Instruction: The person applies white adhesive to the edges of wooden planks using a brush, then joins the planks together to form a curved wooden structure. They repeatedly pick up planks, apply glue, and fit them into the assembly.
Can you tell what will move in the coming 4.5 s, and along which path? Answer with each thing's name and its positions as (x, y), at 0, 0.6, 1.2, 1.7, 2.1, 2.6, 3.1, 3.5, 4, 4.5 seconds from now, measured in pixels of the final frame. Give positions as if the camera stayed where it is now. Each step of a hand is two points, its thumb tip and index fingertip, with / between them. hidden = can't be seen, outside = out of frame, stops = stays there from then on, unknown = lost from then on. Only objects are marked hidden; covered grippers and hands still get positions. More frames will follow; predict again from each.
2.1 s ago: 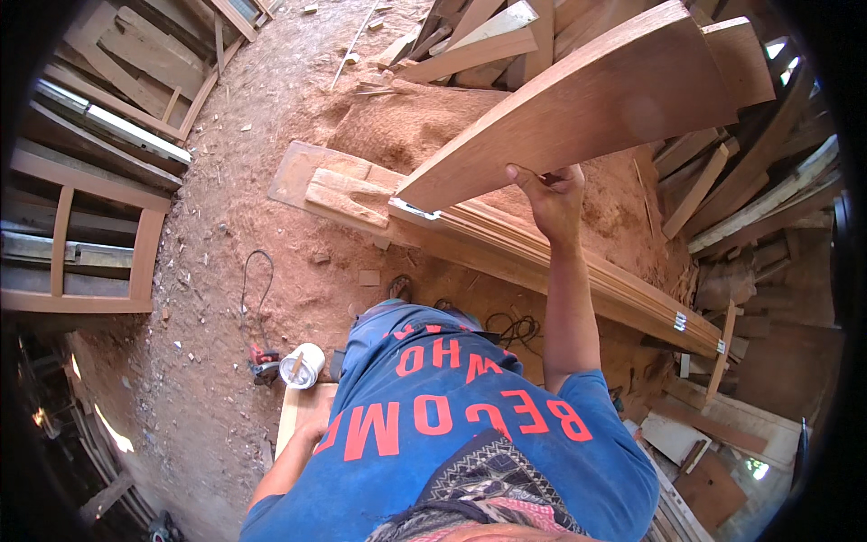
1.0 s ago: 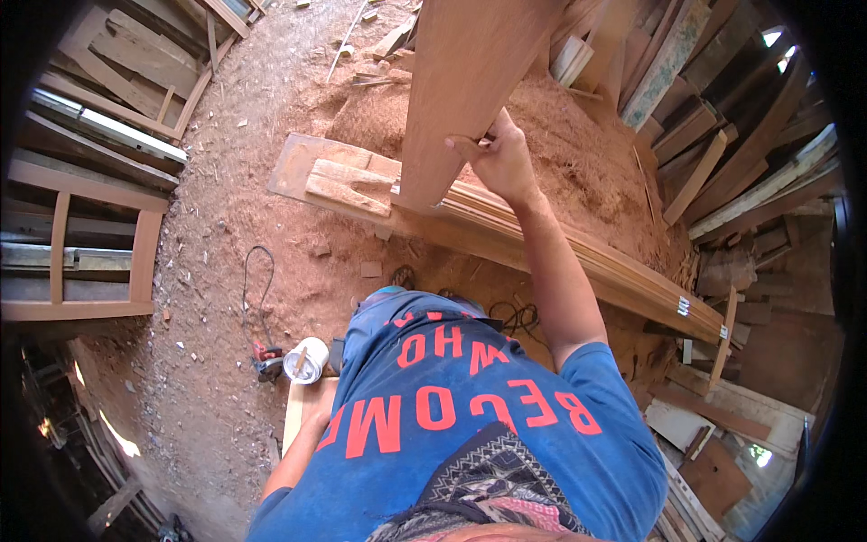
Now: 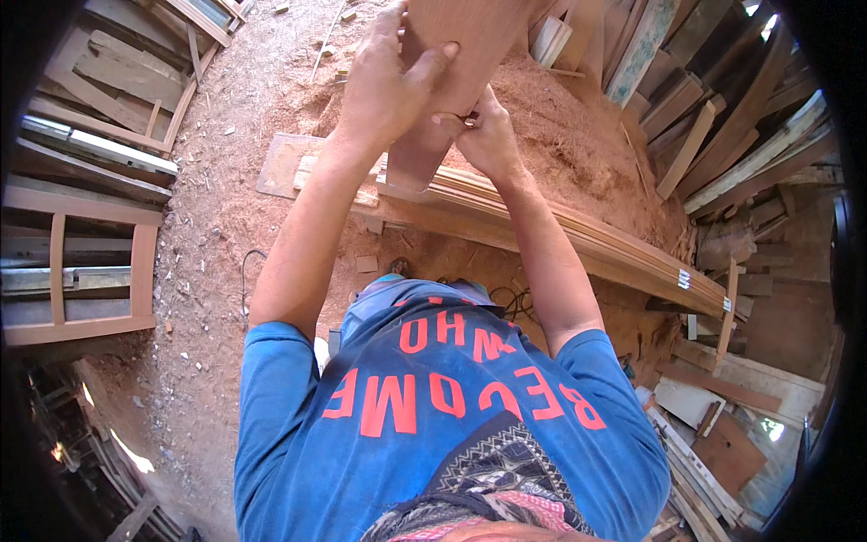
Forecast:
wide wooden plank with tenon: (454, 75) (408, 16) (372, 174) (334, 188) (355, 270) (305, 294) (335, 264) (342, 239) (352, 243) (352, 243)
long grooved wooden plank with mortises: (569, 234) (569, 234) (622, 257) (590, 250) (566, 269) (516, 312) (472, 292) (472, 281) (563, 286) (563, 286)
left hand: (462, 51)/(401, 4) (459, 64)/outside (342, 144)/(270, 128) (314, 181)/(239, 172) (318, 287)/(229, 287) (299, 298)/(249, 301) (346, 260)/(307, 264) (354, 243)/(313, 240) (395, 317)/(372, 311) (458, 329)/(442, 320)
right hand: (436, 115)/(453, 85) (446, 142)/(465, 105) (582, 258)/(583, 244) (581, 255)/(580, 252) (586, 284)/(584, 273) (528, 319)/(526, 310) (491, 293)/(487, 287) (486, 289)/(483, 278) (542, 341)/(541, 340) (609, 347)/(611, 341)

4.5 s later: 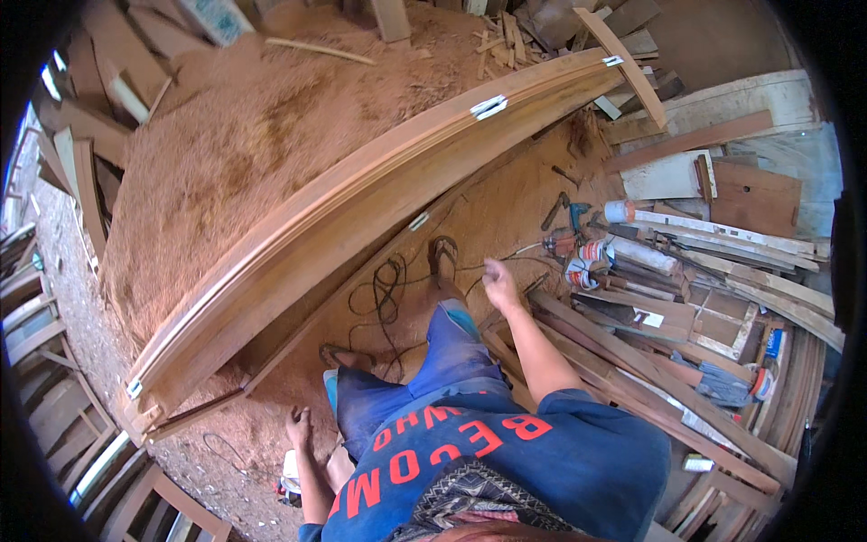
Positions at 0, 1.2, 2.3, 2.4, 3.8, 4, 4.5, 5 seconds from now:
short wooden plank with tenons: (390, 19) (390, 19) (390, 19) (390, 19) outside outside (480, 270) (500, 336)
left hand: (308, 407)/(297, 404) (404, 287)/(384, 289) (362, 175)/(340, 220) (363, 173)/(340, 218) (354, 186)/(335, 234) (434, 69)/(363, 114) (521, 291)/(475, 286) (480, 383)/(457, 374)
right hand: (486, 275)/(486, 261) (494, 214)/(474, 204) (457, 46)/(447, 30) (450, 34)/(443, 18) outside outside (602, 121)/(597, 94) (606, 204)/(588, 205)

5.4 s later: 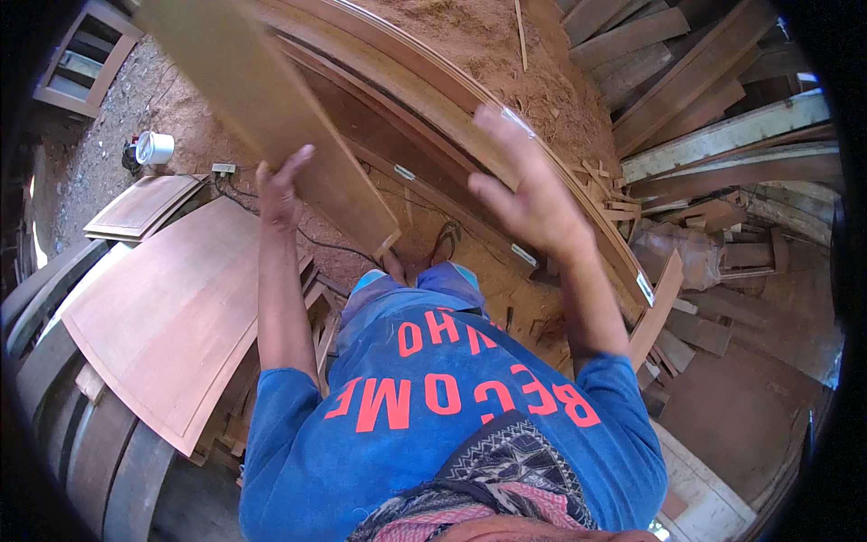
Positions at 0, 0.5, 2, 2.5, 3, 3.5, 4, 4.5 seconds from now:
short wooden plank with tenons: (278, 115) (460, 87) (426, 152) (395, 232) (386, 238) (367, 234) (363, 229) (359, 226)
left hand: (309, 148)/(301, 133) (413, 178)/(420, 149) (316, 284)/(320, 288) (396, 240)/(399, 248) (380, 243)/(384, 245) (353, 238)/(358, 237) (346, 234)/(351, 233) (340, 229)/(346, 230)
right hand: (479, 180)/(482, 126) (535, 63)/(544, 20) (437, 159)/(444, 144) (425, 267)/(413, 246) (391, 228)/(389, 243) (375, 227)/(371, 234) (369, 220)/(367, 231) (365, 213)/(363, 222)

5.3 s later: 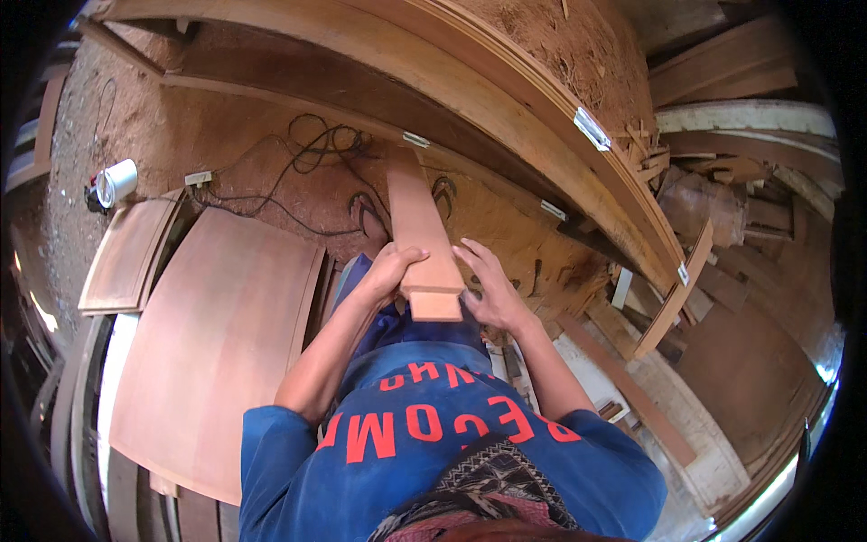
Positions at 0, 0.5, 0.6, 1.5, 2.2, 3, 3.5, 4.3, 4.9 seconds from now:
short wooden plank with tenons: (420, 233) (474, 177) (474, 173) (458, 158) (453, 147) (425, 191) (441, 141) (486, 147) (486, 147)
left hand: (425, 252)/(430, 250) (447, 219)/(443, 204) (403, 247)/(392, 226) (344, 310)/(334, 298) (335, 305)/(325, 296) (235, 242)/(230, 231) (64, 155)/(63, 172) unknown
right hand: (470, 287)/(459, 247) (516, 203)/(518, 177) (519, 195)/(521, 169) (498, 170)/(500, 144) (492, 160)/(494, 133) (473, 228)/(461, 213) (517, 159)/(512, 148) (328, 80)/(351, 55) (253, 146)/(271, 137)

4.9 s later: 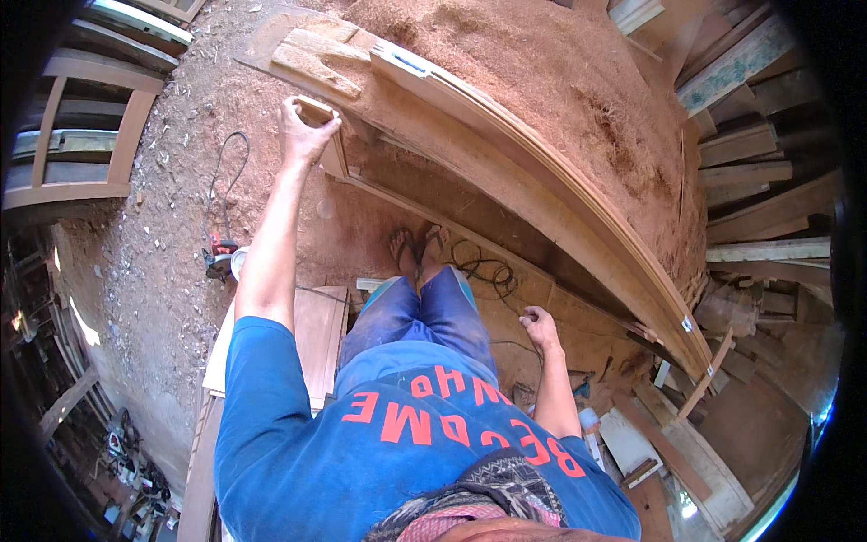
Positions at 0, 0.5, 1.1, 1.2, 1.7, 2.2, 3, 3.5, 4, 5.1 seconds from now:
short wooden plank with tenons: (707, 375) (707, 375) (707, 375) (707, 375) (707, 375) (707, 375) (707, 375) (706, 386) (679, 361) (699, 423)
left hand: (338, 120)/(299, 100) (346, 107)/(310, 77) (344, 181)/(319, 151) (363, 256)/(354, 237) (725, 420)/(746, 412) (720, 510)/(730, 519) (743, 471)/(747, 478) (695, 380)/(702, 368) (678, 395)/(677, 383) (693, 425)/(695, 415)
right hand: (521, 319)/(527, 310) (519, 322)/(524, 316) (502, 353)/(505, 348) (497, 365)/(496, 361) (600, 441)/(603, 436) outside (703, 517)/(711, 518) (707, 420)/(706, 418) (689, 400)/(678, 400) (717, 443)/(723, 440)

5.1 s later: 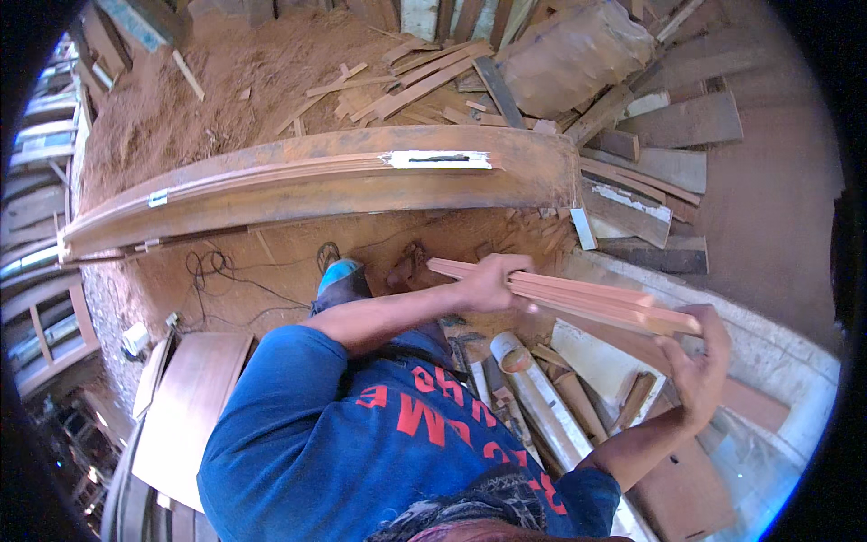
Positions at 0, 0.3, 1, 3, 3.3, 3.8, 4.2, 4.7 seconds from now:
short wooden plank with tenons: (156, 245) (156, 245) (156, 245) (156, 245) (156, 245) (181, 269) (168, 267) (169, 260)
short wooden plank with tenons: (569, 295) (449, 273) (355, 227) (366, 221) (363, 222) (367, 243) (359, 249) (369, 240)
left hand: (534, 311)/(530, 282) (407, 267)/(402, 243) (328, 366)/(324, 362) (318, 359)/(315, 356) (234, 288)/(223, 301) (176, 264)/(159, 280) (169, 256)/(154, 268) (175, 245)/(158, 261)
right hand: (661, 342)/(684, 318) (484, 300)/(476, 283) (402, 231)/(398, 222) (409, 223)/(400, 208) (401, 224)/(390, 209) (412, 259)/(398, 247) (401, 271)/(397, 261) (417, 249)/(399, 237)

